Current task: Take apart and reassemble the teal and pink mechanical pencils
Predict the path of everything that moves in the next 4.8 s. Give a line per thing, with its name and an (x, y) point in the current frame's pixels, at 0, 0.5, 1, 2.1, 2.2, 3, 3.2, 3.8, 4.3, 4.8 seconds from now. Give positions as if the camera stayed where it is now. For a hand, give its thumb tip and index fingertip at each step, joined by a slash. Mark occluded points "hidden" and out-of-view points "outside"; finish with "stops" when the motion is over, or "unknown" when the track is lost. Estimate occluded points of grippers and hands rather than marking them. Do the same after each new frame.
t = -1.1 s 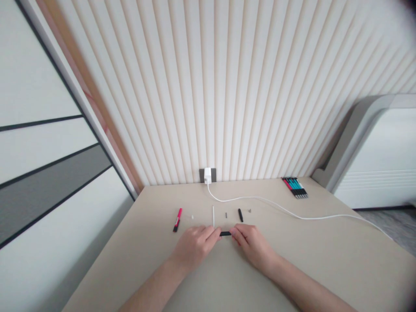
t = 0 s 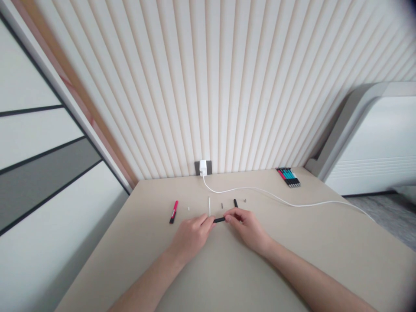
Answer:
right hand: (227, 216)/(224, 219) (247, 194)/(243, 196) (252, 201)/(246, 197) (249, 201)/(244, 194) (249, 198)/(245, 192) (225, 225)/(228, 234) (225, 226)/(224, 222) (226, 224)/(226, 228) (226, 222)/(223, 225) (229, 216)/(226, 216)

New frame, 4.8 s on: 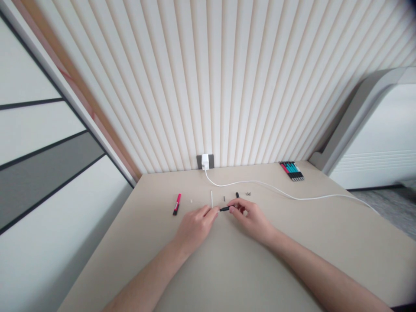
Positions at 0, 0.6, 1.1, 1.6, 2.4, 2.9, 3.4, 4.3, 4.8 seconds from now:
black pencil grip: (226, 209) (235, 198) (243, 205) (235, 214) (234, 197) (231, 198) (233, 197) stops
left hand: (216, 216)/(219, 210) (210, 211)/(212, 211) stops
right hand: (231, 208)/(227, 208) (240, 193)/(237, 198) (243, 198)/(239, 194) (233, 218)/(229, 211) (236, 202)/(235, 201) (236, 202)/(235, 195) (236, 202)/(238, 203) (237, 201)/(241, 204) (245, 201)/(243, 199)

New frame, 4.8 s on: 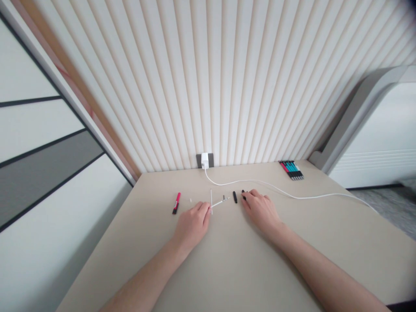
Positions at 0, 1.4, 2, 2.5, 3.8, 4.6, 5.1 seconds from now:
right hand: (244, 200)/(243, 198) (238, 202)/(233, 199) (237, 202)/(234, 198) (238, 202)/(235, 200) (241, 199)/(242, 194) (240, 200)/(237, 194) (241, 200)/(235, 194)

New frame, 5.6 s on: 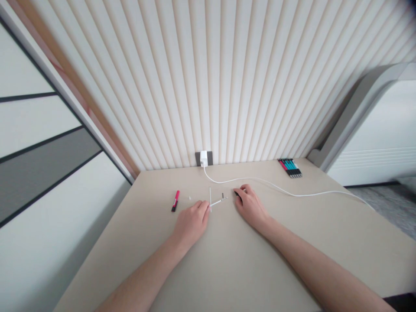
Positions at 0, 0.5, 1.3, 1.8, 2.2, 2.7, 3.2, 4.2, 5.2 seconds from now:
right hand: (239, 198)/(233, 191) (237, 195)/(233, 191) (231, 200)/(226, 195) (235, 194)/(231, 194) (233, 197)/(227, 195) (229, 201)/(227, 203) (229, 200)/(225, 199) (228, 204)/(219, 197) (227, 203)/(224, 202)

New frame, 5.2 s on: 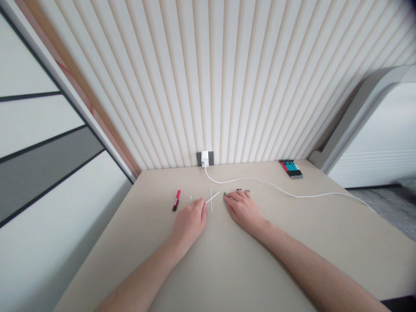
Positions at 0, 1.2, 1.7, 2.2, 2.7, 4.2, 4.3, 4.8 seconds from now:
white lead tube: (213, 198) (212, 198) (212, 199) (212, 198) (213, 198) (219, 202) (215, 199) (210, 197)
right hand: (228, 203)/(224, 202) (228, 203)/(223, 200) (228, 203)/(223, 200) (228, 204)/(225, 201) (229, 206)/(225, 202) (222, 210)/(215, 203) (221, 211)/(214, 203) (219, 218)/(213, 210)

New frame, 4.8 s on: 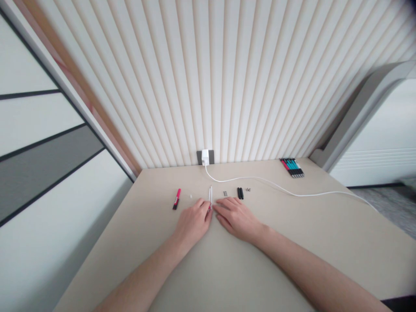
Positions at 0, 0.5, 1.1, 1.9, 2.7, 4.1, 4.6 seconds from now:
pink mechanical pencil barrel: hidden (207, 210) (208, 210) (208, 210) (220, 220) (224, 202) (225, 201)
left hand: (210, 210)/(212, 207) (207, 210)/(209, 210) (209, 210)/(212, 207) (209, 211)/(213, 208) (220, 221)/(228, 216) (215, 213)/(219, 209) (198, 201)/(201, 201)
right hand: (219, 216)/(213, 209) (219, 216)/(210, 207) (218, 217)/(212, 206) (222, 215)/(209, 204) (215, 227)/(208, 216) (231, 196)/(229, 202) (231, 199)/(228, 201)

